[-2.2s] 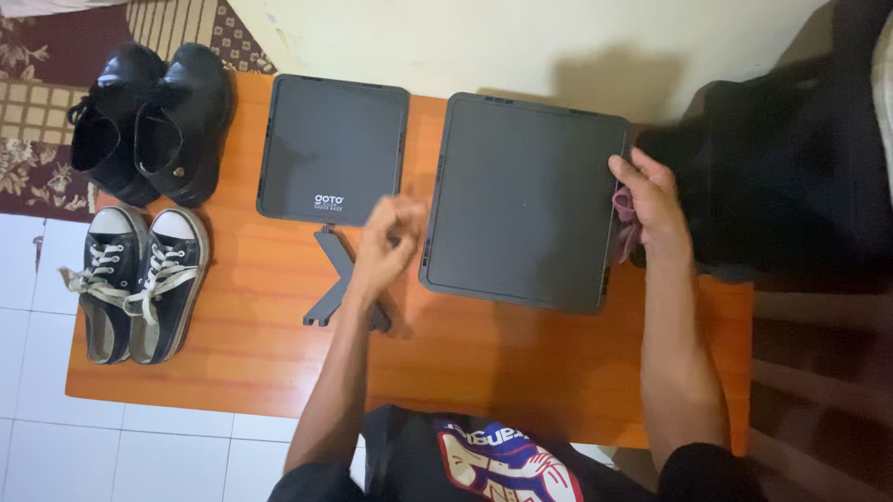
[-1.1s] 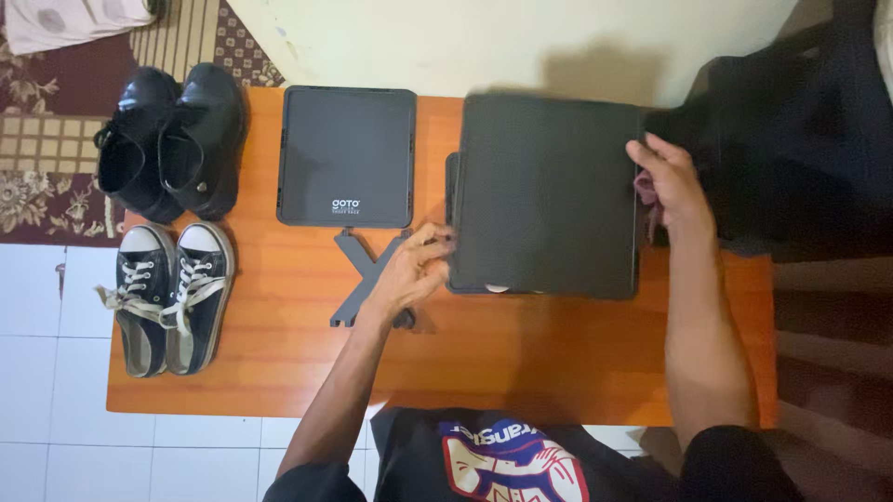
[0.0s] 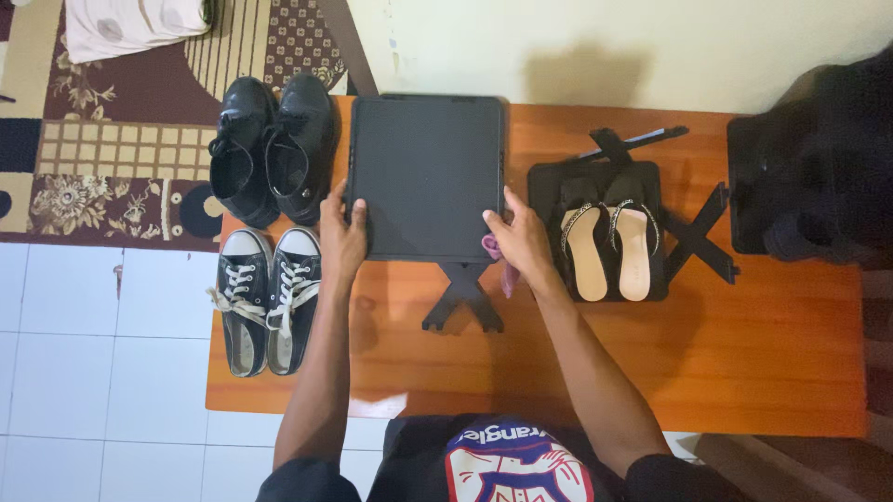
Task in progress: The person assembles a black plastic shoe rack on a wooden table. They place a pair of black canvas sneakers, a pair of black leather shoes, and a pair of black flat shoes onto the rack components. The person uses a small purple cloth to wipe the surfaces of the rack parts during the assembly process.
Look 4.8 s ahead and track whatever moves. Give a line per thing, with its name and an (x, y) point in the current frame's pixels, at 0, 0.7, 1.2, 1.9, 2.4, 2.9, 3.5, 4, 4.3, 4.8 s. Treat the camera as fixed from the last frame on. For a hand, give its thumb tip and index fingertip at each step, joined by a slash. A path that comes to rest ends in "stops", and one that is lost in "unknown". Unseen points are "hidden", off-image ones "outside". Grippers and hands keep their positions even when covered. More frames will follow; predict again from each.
black square shelf panel: (426, 179) (423, 158) (415, 154) (398, 146) stops
pair of black sandals with beige insoles: (610, 237) (610, 237) (610, 237) (610, 237) (610, 237) (553, 224) (544, 218) (569, 200) (545, 185) (347, 254)
small purple cloth: (500, 259) (480, 227) (474, 227) (508, 307) hidden hidden hidden (583, 289) (566, 292) (391, 332)
left hand: (360, 199)/(344, 178) (378, 188)/(358, 160) (376, 188)/(349, 163) (465, 221)/(474, 187) (504, 285)/(489, 278) (552, 277)/(516, 230) (555, 269)/(514, 226) (568, 272)/(526, 213) (548, 273)/(494, 206) (371, 321)/(307, 278)
right hand: (483, 206)/(507, 177) (478, 190)/(497, 168) (468, 183)/(487, 160) (483, 290)/(475, 294) (566, 270)/(583, 251) (556, 279)/(586, 240) (556, 282)/(575, 236) (563, 287)/(602, 231) (541, 290)/(584, 226) (372, 344)/(384, 271)

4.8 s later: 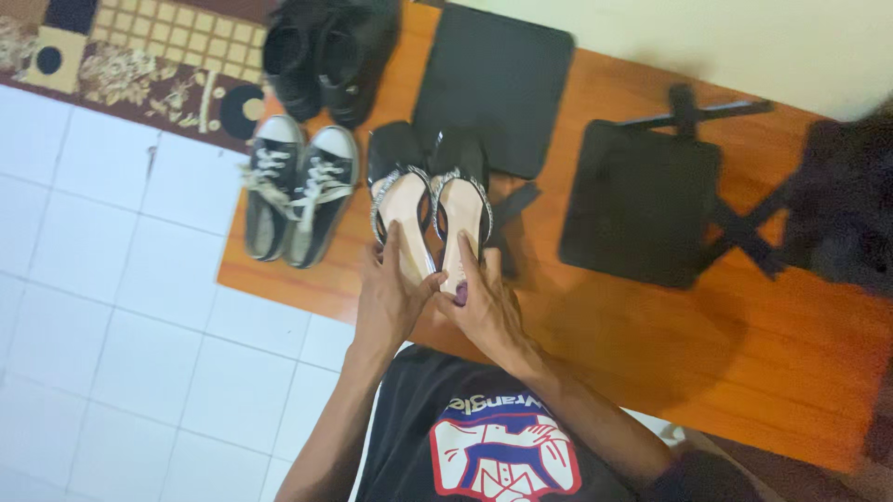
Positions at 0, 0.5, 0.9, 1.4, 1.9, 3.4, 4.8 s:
pair of black sandals with beige insoles: (431, 206) (369, 207) (372, 206) (381, 212) (387, 219) stops
black X-shaped support: (660, 196) (660, 196) (660, 196) (660, 196) (660, 196) (625, 140) (458, 212)
small purple cloth: (460, 293) (402, 283) (402, 284) hidden hidden hidden hidden
left hand: (445, 278)/(391, 222) (384, 270)/(358, 218) (376, 268)/(352, 215) (374, 265)/(349, 219) (558, 229)/(542, 175) (600, 166)/(594, 152) (444, 241)/(440, 210)
right hand: (439, 300)/(466, 231) (393, 283)/(409, 236) (385, 282)/(411, 239) (384, 291)/(408, 245) (579, 238)/(588, 225) (564, 207)/(581, 178) (454, 261)/(475, 243)

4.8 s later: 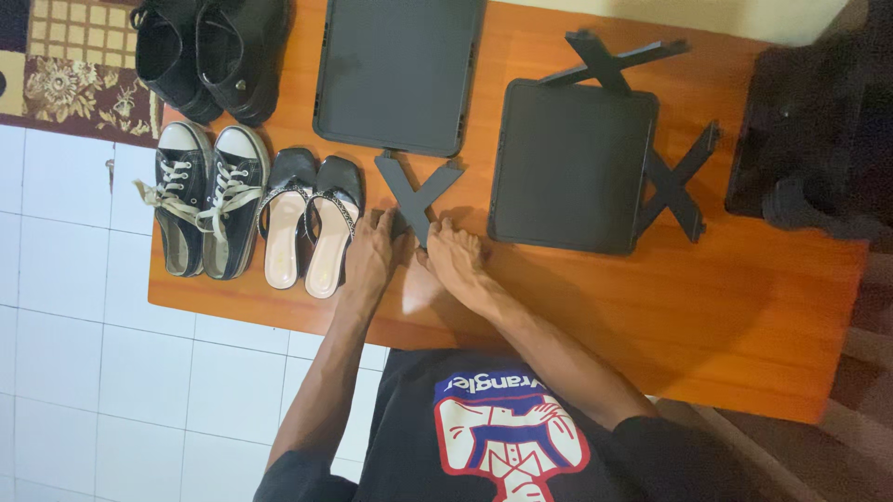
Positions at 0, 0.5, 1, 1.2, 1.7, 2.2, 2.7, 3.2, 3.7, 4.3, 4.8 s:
black square shelf panel: (573, 166) (573, 166) (559, 159) (559, 159) (562, 154) (562, 156) (558, 155) (556, 153) (562, 185) stops
black X-shaped support: (671, 185) (671, 185) (653, 175) (653, 176) (657, 172) (657, 172) (661, 172) (701, 134) (638, 195) (391, 234) (387, 218)
left hand: (404, 237)/(394, 205) (507, 227)/(502, 191) (634, 174)/(635, 131) (634, 172)/(637, 129) (634, 167)/(638, 124) (637, 166)/(639, 123) (635, 165)/(635, 121) (634, 169)/(633, 126) (573, 207)/(580, 168) (379, 272)/(360, 238) (381, 252)/(362, 223)
right hand: (421, 255)/(440, 232) (598, 235)/(601, 241) (620, 196)/(635, 192) (624, 198)/(629, 198) (628, 208)/(635, 190) (628, 191)/(642, 200) (635, 193)/(633, 203) (648, 179)/(642, 195) (596, 267)/(615, 292) (406, 284)/(431, 258) (396, 270)/(419, 245)

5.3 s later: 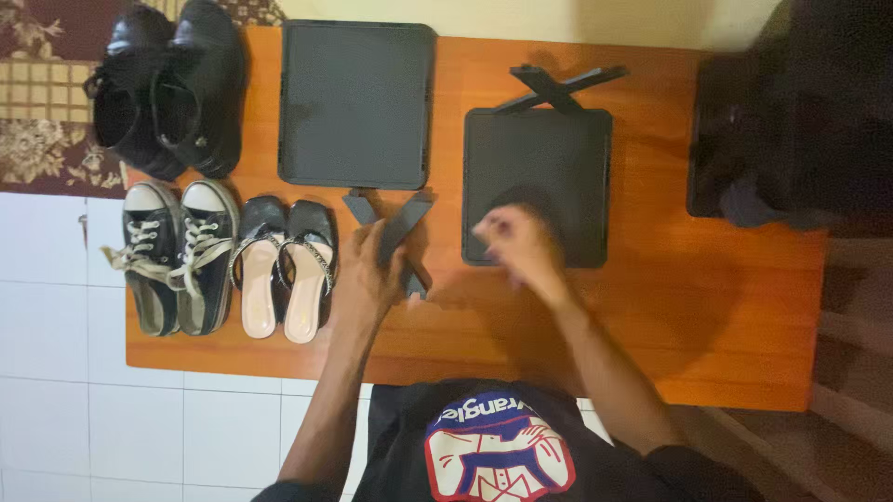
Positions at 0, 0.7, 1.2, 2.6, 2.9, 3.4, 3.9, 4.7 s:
black X-shaped support: (389, 240) (412, 235) (412, 235) hidden hidden hidden hidden hidden
black X-shaped support: (557, 92) (565, 96) (570, 95) (417, 235) (392, 251) (384, 249) stops
small purple cloth: (511, 273) (596, 145) (600, 146) (457, 285) hidden hidden hidden hidden
left hand: (401, 253)/(382, 223) (539, 105)/(531, 102) (546, 100)/(537, 97) (413, 278)/(395, 240) (392, 291)/(373, 259) (376, 284)/(360, 255) (375, 285)/(360, 254) (375, 280)/(362, 247)
right hand: (482, 231)/(490, 223) (582, 112)/(584, 110) (588, 108)/(587, 108) (430, 287)/(446, 254) (414, 301)/(418, 250) (399, 294)/(419, 272) (397, 300)/(416, 272) (387, 292)/(407, 253)

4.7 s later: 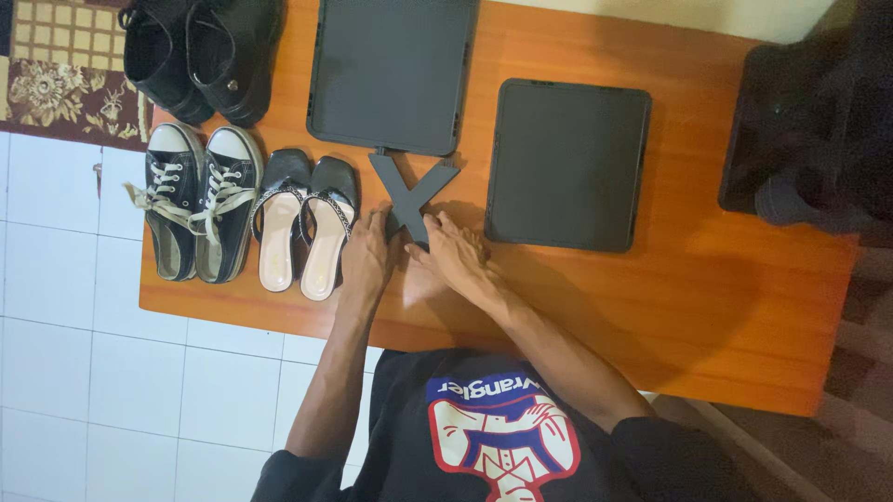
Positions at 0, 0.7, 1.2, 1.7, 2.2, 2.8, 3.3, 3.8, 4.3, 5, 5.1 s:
black square shelf panel: (568, 165) (568, 165) (559, 164) (620, 141) (588, 211) (551, 212) stops
black X-shaped support: (407, 204) (411, 229) stops
small purple cloth: hidden (577, 242) (611, 244) (704, 268) (679, 280) (639, 267) (633, 247) (562, 145) (582, 163) (598, 173) (581, 172)
left hand: (399, 237)/(388, 202) (453, 239)/(445, 208) (518, 219)/(490, 193) (665, 274)/(696, 249) (573, 208)/(569, 182) (559, 215)/(551, 172) stops
right hand: (408, 251)/(430, 213) (580, 203)/(592, 193) (617, 207)/(639, 193) (732, 186)/(702, 168) (673, 232)/(666, 211) (626, 225)/(622, 222) (626, 216)/(635, 234) (558, 152)/(559, 141) (587, 147)/(597, 136) (609, 143)/(612, 139) (590, 147)/(593, 141)

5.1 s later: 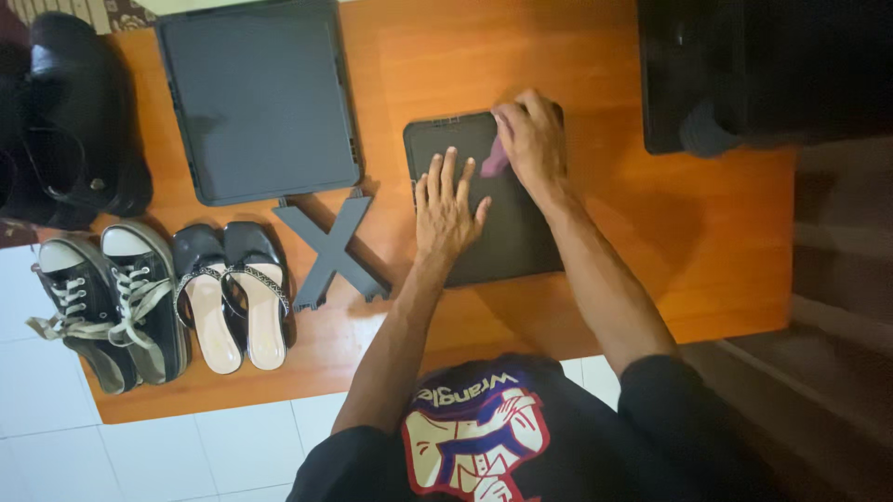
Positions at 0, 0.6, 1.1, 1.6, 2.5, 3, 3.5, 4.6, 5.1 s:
small purple cloth: (498, 151) (532, 155) (543, 186) (537, 220) (457, 315) (464, 343) (430, 332) (431, 295) (427, 232)
left hand: (486, 201)/(468, 161) (489, 204)/(471, 163) (485, 199)/(465, 158) (482, 196)/(456, 162) (480, 196)/(456, 157) (477, 323)/(469, 301) (442, 327)/(442, 295) (428, 286)/(425, 269) (418, 215)/(414, 202)
right hand: (501, 123)/(502, 117) (536, 129)/(538, 118) (557, 172)/(561, 156) (552, 197)/(557, 185) (453, 297)/(454, 286) (484, 256)/(490, 228) (471, 260)/(486, 218) stops

